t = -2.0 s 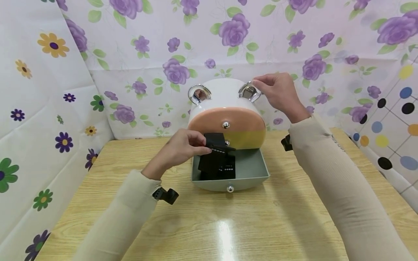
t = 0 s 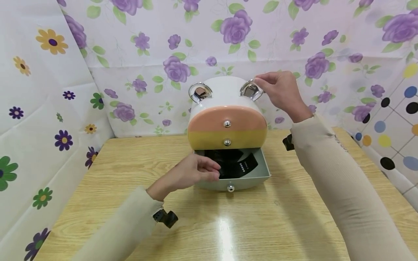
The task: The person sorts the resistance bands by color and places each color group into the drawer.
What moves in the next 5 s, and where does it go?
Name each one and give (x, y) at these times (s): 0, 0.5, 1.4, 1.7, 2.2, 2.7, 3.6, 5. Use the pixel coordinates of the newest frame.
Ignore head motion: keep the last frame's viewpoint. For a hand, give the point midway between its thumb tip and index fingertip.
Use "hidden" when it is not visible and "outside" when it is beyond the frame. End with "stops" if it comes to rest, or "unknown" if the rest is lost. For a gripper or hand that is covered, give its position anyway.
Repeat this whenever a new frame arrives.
green drawer with silver knob: (231, 175) (231, 175) (231, 175) (231, 174) (231, 171) (230, 169) (228, 163) (228, 157)
left hand: (216, 172) (224, 188) (231, 190) (231, 189) (231, 185) (230, 182) (227, 171) (226, 161)

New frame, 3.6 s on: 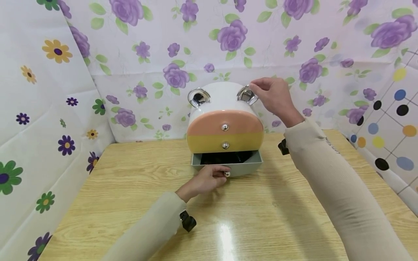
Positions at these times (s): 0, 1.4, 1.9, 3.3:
left hand: (226, 174) (225, 164) (225, 163) (225, 161)

